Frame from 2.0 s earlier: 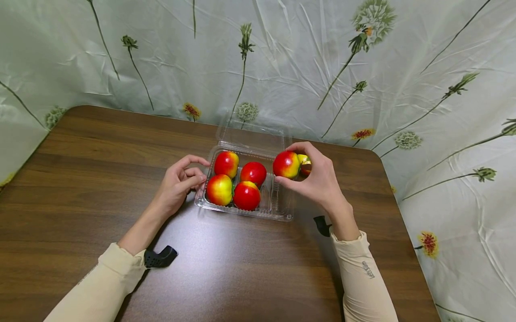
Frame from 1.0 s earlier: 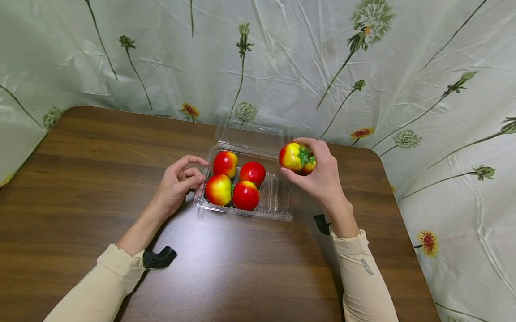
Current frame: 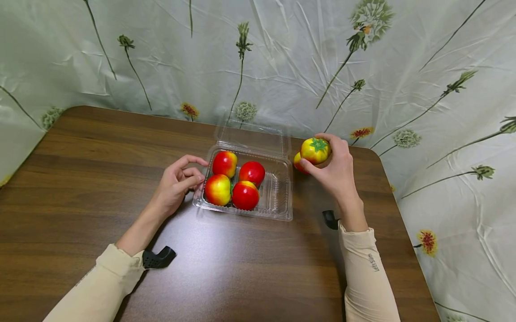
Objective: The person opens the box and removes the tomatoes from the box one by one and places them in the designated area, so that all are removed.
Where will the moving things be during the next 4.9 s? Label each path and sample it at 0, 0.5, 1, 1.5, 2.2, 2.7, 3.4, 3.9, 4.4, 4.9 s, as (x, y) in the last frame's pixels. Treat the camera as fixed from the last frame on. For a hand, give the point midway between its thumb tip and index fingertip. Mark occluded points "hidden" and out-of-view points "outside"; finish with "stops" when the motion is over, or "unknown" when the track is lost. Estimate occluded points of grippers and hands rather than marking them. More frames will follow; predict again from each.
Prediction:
red and yellow tomato: (314, 150) (337, 150) (342, 156) (336, 163) (337, 164) stops
right hand: (308, 149) (330, 147) (338, 153) (332, 160) (333, 160) (332, 155) (325, 149) (301, 156) (275, 171) (259, 184)

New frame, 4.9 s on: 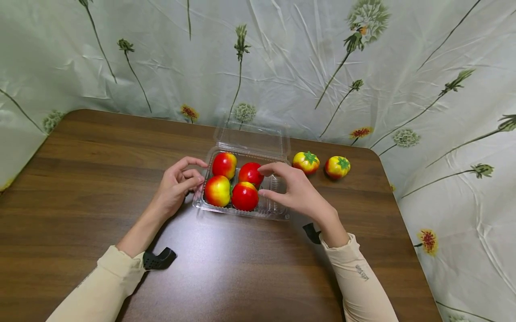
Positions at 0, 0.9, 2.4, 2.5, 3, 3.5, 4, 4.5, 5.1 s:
red and yellow tomato: (245, 197) (245, 197) (260, 182) (261, 181) (268, 171) (274, 169) (278, 163) (285, 159) (287, 160)
right hand: (258, 184) (246, 195) (260, 181) (261, 180) (265, 170) (265, 168) (267, 161) (276, 156) (283, 154)

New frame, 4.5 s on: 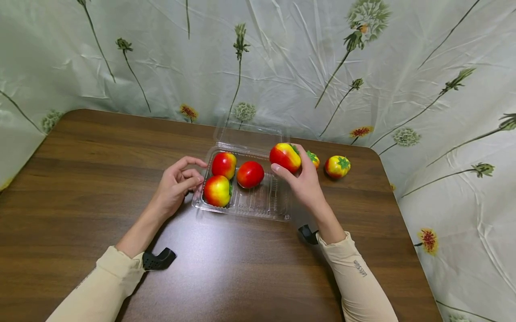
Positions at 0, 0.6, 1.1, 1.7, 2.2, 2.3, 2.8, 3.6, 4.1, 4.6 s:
red and yellow tomato: (285, 158) (288, 160) (292, 156) (323, 148) (356, 146) (360, 146) (378, 150) (377, 162) (367, 167) (367, 168)
right hand: (275, 155) (283, 154) (285, 152) (315, 145) (350, 140) (353, 141) (372, 144) (374, 158) (365, 164) (365, 165)

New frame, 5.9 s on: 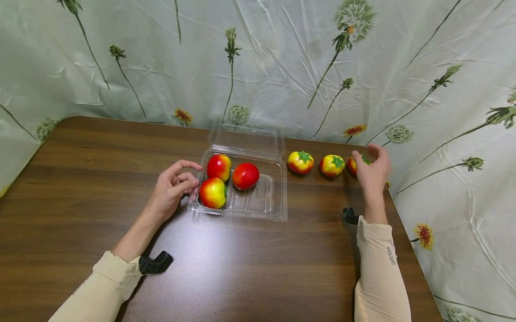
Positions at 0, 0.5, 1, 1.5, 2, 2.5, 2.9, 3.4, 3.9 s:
right hand: (362, 148) (346, 146) (327, 146) (315, 146) (297, 151) (277, 161) (268, 168) (254, 176) (247, 183)

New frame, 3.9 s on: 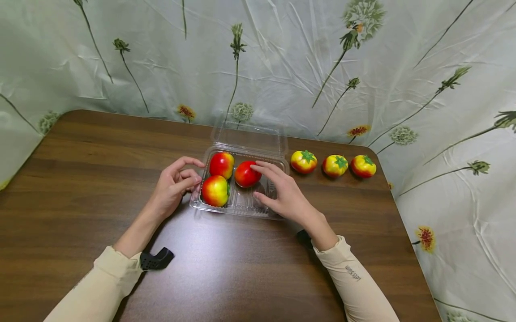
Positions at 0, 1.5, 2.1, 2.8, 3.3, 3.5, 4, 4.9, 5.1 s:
red and yellow tomato: (248, 174) (248, 181) (252, 186) (257, 183) (261, 179) (264, 178) (279, 172) (308, 170) (310, 171)
right hand: (250, 181) (251, 185) (250, 186) (252, 182) (256, 180) (257, 177) (266, 169) (302, 167) (303, 167)

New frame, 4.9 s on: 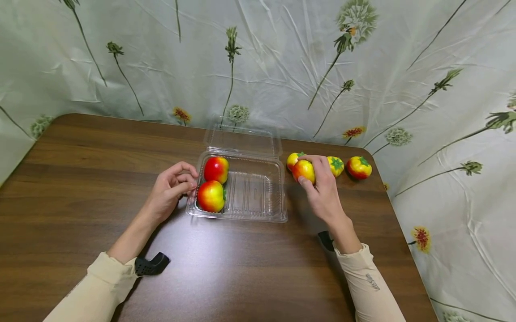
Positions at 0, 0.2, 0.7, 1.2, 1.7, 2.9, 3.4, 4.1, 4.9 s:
red and yellow tomato: (304, 172) (306, 173) (304, 181) (302, 187) stops
right hand: (298, 169) (299, 169) (298, 180) (295, 186) (295, 185) (299, 177) (294, 179) (273, 178) (239, 173)

